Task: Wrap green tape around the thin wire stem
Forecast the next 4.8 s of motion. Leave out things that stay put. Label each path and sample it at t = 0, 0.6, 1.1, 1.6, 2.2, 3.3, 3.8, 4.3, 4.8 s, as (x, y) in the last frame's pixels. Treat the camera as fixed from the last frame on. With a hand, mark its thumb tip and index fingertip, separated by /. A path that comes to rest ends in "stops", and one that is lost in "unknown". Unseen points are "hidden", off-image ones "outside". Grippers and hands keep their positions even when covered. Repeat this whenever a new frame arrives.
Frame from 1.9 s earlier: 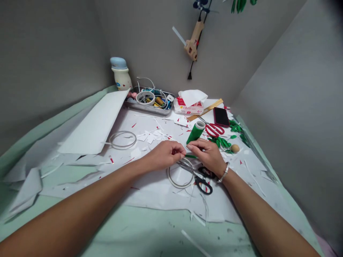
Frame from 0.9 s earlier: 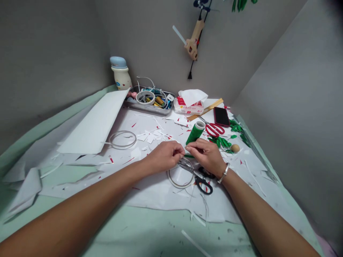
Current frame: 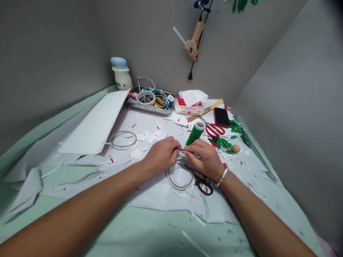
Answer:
thin green-wrapped wire stem: (182, 151) (184, 143) (190, 158) (191, 154) (182, 150) (188, 155) (183, 139) (181, 135) (178, 137)
left hand: (177, 150)/(181, 153) (178, 145)/(180, 146) (183, 156)/(187, 159) (185, 153)/(188, 154) (177, 150)/(180, 152) (180, 153)/(184, 155) (179, 141)/(179, 142) (176, 139)/(177, 139) (171, 139)/(173, 141)
right hand: (186, 153)/(182, 153) (183, 157)/(180, 158) (191, 148)/(188, 149) (190, 148)/(186, 150) (187, 153)/(183, 152) (188, 147)/(186, 149) (185, 147)/(184, 150) (184, 146)/(182, 150) (177, 155)/(174, 158)

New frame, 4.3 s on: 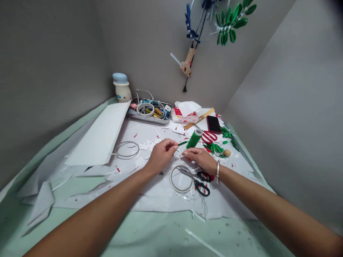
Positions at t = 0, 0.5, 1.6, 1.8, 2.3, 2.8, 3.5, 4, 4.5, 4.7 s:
thin green-wrapped wire stem: (182, 143) (179, 145) (185, 158) (188, 155) (188, 160) (181, 155) (181, 155) (183, 149) (188, 154) (184, 148)
left hand: (178, 147)/(178, 147) (173, 147)/(175, 149) (179, 158)/(182, 159) (181, 154)/(184, 156) (180, 159)/(184, 161) (178, 155)/(181, 157) (178, 155)/(181, 157) (177, 150)/(179, 151) (182, 154)/(184, 155) (178, 150)/(180, 151)
right hand: (184, 153)/(183, 156) (179, 162)/(176, 164) (186, 153)/(183, 154) (187, 151)/(184, 153) (189, 151)/(185, 152) (184, 158)/(181, 158) (185, 158)/(181, 159) (183, 161)/(180, 162) (189, 152)/(186, 154) (183, 162)/(180, 162)

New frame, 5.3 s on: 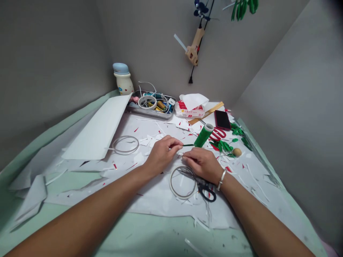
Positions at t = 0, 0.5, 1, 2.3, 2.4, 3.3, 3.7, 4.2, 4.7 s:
thin green-wrapped wire stem: (187, 145) (191, 150) (191, 159) (191, 160) (193, 157) (190, 159) (187, 148) (190, 160) (186, 148)
left hand: (180, 147)/(183, 147) (184, 150)/(187, 151) (184, 155)/(187, 157) (184, 157)/(187, 160) (184, 155)/(188, 157) (182, 157)/(187, 159) (179, 150)/(181, 152) (182, 157)/(186, 159) (177, 149)/(181, 150)
right hand: (186, 159)/(183, 159) (192, 150)/(189, 152) (194, 148)/(190, 149) (192, 150)/(189, 152) (194, 148)/(191, 150) (193, 148)/(190, 150) (188, 157)/(185, 159) (191, 150)/(188, 151) (184, 161)/(181, 161)

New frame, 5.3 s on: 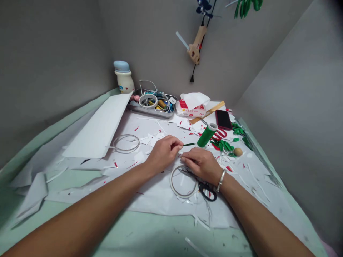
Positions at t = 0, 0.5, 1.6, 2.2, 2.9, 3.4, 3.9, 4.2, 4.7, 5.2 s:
thin green-wrapped wire stem: (188, 144) (194, 154) (186, 154) (185, 152) (190, 156) (186, 148) (188, 145) (186, 151) (191, 148) (187, 149)
left hand: (180, 147)/(183, 148) (185, 153)/(189, 154) (181, 154)/(185, 155) (180, 153)/(184, 155) (182, 154)/(186, 156) (179, 148)/(182, 150) (182, 146)/(184, 146) (180, 151)/(184, 153) (183, 149)/(186, 150) (180, 149)/(182, 150)
right hand: (185, 160)/(182, 161) (195, 147)/(192, 148) (189, 153)/(186, 154) (188, 155)/(185, 156) (192, 151)/(188, 152) (185, 161)/(182, 160) (187, 157)/(184, 158) (189, 154)/(186, 154) (190, 154)/(186, 154) (186, 160)/(183, 159)

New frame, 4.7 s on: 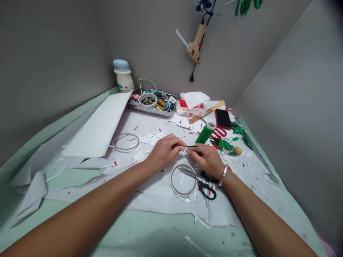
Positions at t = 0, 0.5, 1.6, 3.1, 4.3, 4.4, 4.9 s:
right hand: (190, 152)/(186, 153) (186, 158)/(183, 158) (190, 151)/(186, 153) (184, 158)/(181, 158) (186, 157)/(182, 159) (185, 158)/(181, 159) (188, 154)/(184, 156)

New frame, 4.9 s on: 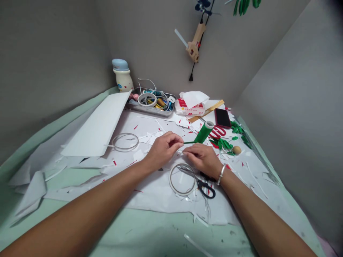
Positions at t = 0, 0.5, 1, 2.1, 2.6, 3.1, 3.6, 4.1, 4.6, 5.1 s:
thin green-wrapped wire stem: (188, 142) (193, 152) (189, 154) (186, 141) (191, 153) (187, 144) (191, 152) (182, 148) (187, 143) (193, 156)
left hand: (181, 144)/(182, 145) (185, 151)/(187, 153) (181, 152)/(185, 154) (180, 144)/(181, 144) (183, 155)/(187, 154) (179, 146)/(181, 146) (181, 152)/(185, 153) (176, 149)/(180, 149) (180, 145)/(182, 146) (182, 154)/(186, 155)
right hand: (187, 153)/(183, 155) (193, 144)/(190, 146) (190, 147)/(187, 148) (186, 157)/(182, 158) (193, 145)/(191, 146) (186, 155)/(182, 156) (193, 145)/(190, 146) (186, 155)/(182, 154) (186, 156)/(182, 158) (193, 145)/(189, 147)

